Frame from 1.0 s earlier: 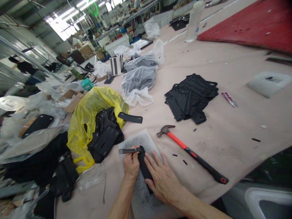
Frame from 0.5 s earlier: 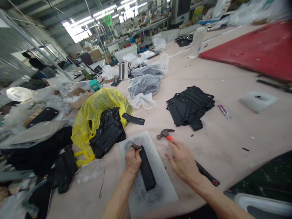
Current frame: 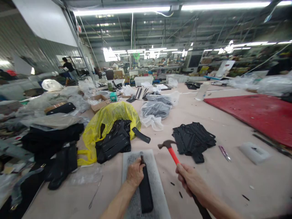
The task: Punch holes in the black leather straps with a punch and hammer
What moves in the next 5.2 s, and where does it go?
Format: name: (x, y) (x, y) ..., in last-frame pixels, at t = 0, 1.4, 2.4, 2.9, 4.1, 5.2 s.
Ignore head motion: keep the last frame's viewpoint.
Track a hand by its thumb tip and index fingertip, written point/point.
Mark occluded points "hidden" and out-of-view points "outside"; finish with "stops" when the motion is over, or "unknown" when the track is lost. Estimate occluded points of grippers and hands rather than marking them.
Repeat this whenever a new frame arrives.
claw hammer with orange and black handle: (181, 170) (187, 171) (188, 173) (188, 173) (188, 173) (183, 177)
steel hole punch: (142, 160) (141, 161) (130, 165) (130, 167) (135, 172) (140, 171)
black leather strap: (146, 187) (146, 187) (142, 168) (140, 165) stops
left hand: (142, 163)/(144, 162) (142, 163)/(143, 161) (137, 170)/(139, 168) (137, 173)/(139, 170) (141, 174)/(143, 171) (141, 176)/(144, 172)
right hand: (177, 161)/(178, 170) (184, 165)/(184, 171) (144, 192)/(142, 164) (147, 184)/(144, 167) (149, 182)/(145, 165) (181, 177)/(181, 175)

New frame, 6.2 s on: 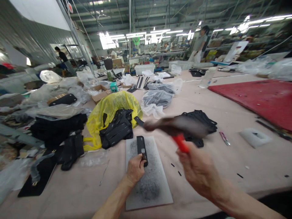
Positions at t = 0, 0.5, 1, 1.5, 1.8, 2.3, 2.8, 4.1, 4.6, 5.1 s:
claw hammer with orange and black handle: (183, 146) (180, 155) (184, 164) (184, 164) (184, 164) (184, 164) (184, 164) (184, 164) (185, 163) (181, 164)
steel hole punch: (143, 155) (144, 155) (142, 156) (126, 150) (134, 154) (137, 155) (132, 156) (137, 160) (141, 164) (143, 163)
left hand: (143, 162)/(146, 161) (143, 162)/(145, 161) (143, 161)/(145, 159) (134, 153)/(136, 152) (139, 157)/(141, 155) (138, 159)/(141, 156) (138, 159)/(140, 157) (143, 162)/(145, 159) (144, 164)/(147, 161) (142, 165)/(146, 161)
right hand: (180, 151)/(181, 159) (176, 158)/(182, 162) (161, 159)/(158, 149) (149, 165)/(144, 155) (149, 166)/(146, 162) (156, 174)/(152, 176) (150, 168)/(146, 163) (152, 167)/(150, 164) (171, 161)/(171, 154) (178, 162)/(179, 163)

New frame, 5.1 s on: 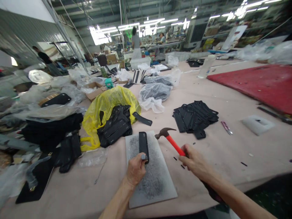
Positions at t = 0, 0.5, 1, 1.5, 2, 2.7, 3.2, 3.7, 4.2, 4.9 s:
claw hammer with orange and black handle: (183, 155) (182, 161) (183, 155) (190, 155) stops
steel hole punch: (144, 158) (144, 156) (144, 157) (136, 153) (125, 153) (125, 150) (124, 150) (124, 149) (125, 149) (119, 150)
black leather strap: (144, 147) (144, 147) (144, 147) (144, 147) (142, 148) (163, 133) (187, 139) (191, 146) (194, 145) hidden
left hand: (143, 159)/(146, 156) (142, 159)/(146, 160) (143, 159)/(146, 156) (140, 155)/(143, 153) (133, 154)/(134, 152) (132, 152)/(133, 153) (132, 152)/(133, 153) (133, 151)/(132, 152) (133, 151)/(133, 153) (126, 149)/(127, 152)
right hand: (180, 154)/(182, 155) (184, 167)/(171, 157) (180, 159)/(176, 158) (152, 157)/(147, 153) (147, 159)/(148, 151) (164, 140)/(161, 146) (182, 135)/(180, 144) (186, 140)/(183, 146) (192, 139)/(185, 146) (149, 148)/(145, 143)

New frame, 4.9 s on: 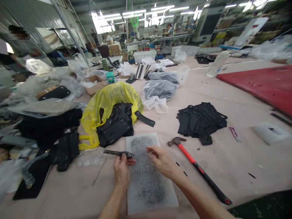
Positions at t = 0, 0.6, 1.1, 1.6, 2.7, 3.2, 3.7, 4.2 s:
steel hole punch: (119, 153) (116, 164) (119, 152) (130, 149) (128, 148) (128, 149) (137, 146) (138, 147)
black leather strap: (145, 119) (145, 119) (145, 119) (145, 119) (152, 166) (150, 173) stops
left hand: (126, 153)/(127, 155) (122, 162)/(126, 163) (130, 156)/(130, 156) (137, 153)/(135, 149) (134, 151)/(134, 149) (135, 152)/(134, 149) (142, 150)/(142, 147) (144, 151)/(145, 148)
right hand: (152, 154)/(147, 147) (132, 164)/(130, 166) (209, 174)/(208, 176) (237, 176)/(232, 173) (152, 159)/(151, 146) (150, 169)/(150, 157) (148, 171)/(147, 157) (151, 172)/(150, 157)

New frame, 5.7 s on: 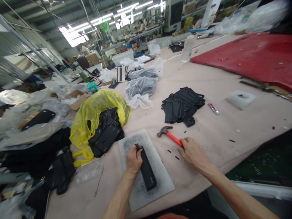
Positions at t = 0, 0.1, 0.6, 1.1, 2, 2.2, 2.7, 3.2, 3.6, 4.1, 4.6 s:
claw hammer with orange and black handle: (182, 144) (182, 145) (173, 125) (176, 128) (176, 141) (181, 144) stops
steel hole punch: (138, 148) (138, 147) (138, 147) (138, 146) (137, 148) (137, 149) (120, 150) (127, 154) (130, 152) (130, 153) (137, 153)
black leather strap: (147, 170) (147, 170) (147, 170) (147, 170) (147, 170) (147, 170) (145, 167) (138, 147) (137, 144) stops
left hand: (139, 150)/(141, 148) (139, 150)/(140, 148) (137, 151)/(139, 150) (138, 151)/(140, 150) (138, 151)/(139, 150) (138, 150)/(140, 150) (127, 152)/(128, 151) (134, 156)/(136, 153) (136, 155)/(139, 152) stops
right hand: (179, 147)/(179, 142) (182, 147)/(182, 146) (166, 129)/(168, 137) (158, 141)/(164, 146) (171, 143)/(170, 139) (151, 179)/(145, 157) (146, 191)/(140, 162) (144, 165)/(139, 147) (144, 163)/(139, 145) (144, 161)/(139, 145) (144, 161)/(139, 145)

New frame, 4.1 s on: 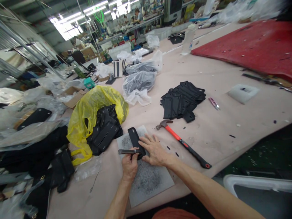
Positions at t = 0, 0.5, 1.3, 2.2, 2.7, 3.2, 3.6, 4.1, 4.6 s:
claw hammer with orange and black handle: (181, 140) (181, 140) (177, 144) (195, 120) (184, 142) (182, 141) stops
steel hole punch: (129, 151) (136, 151) (139, 148) (139, 147) (139, 150) (130, 150) (122, 153) (122, 153) (126, 153)
left hand: (136, 153)/(138, 150) (138, 153)/(140, 149) (138, 154)/(140, 153) (138, 154)/(140, 153) (138, 155)/(140, 153) (134, 151)/(136, 148) (128, 154)/(130, 151) (127, 156)/(129, 153) (127, 157)/(130, 152)
right hand: (143, 159)/(138, 142) (143, 158)/(138, 143) (173, 141)/(175, 148) (167, 146)/(175, 151) (178, 142)/(180, 145) (144, 156)/(138, 147) (142, 152)/(139, 143) (134, 126)/(135, 127) (135, 114)/(134, 112)

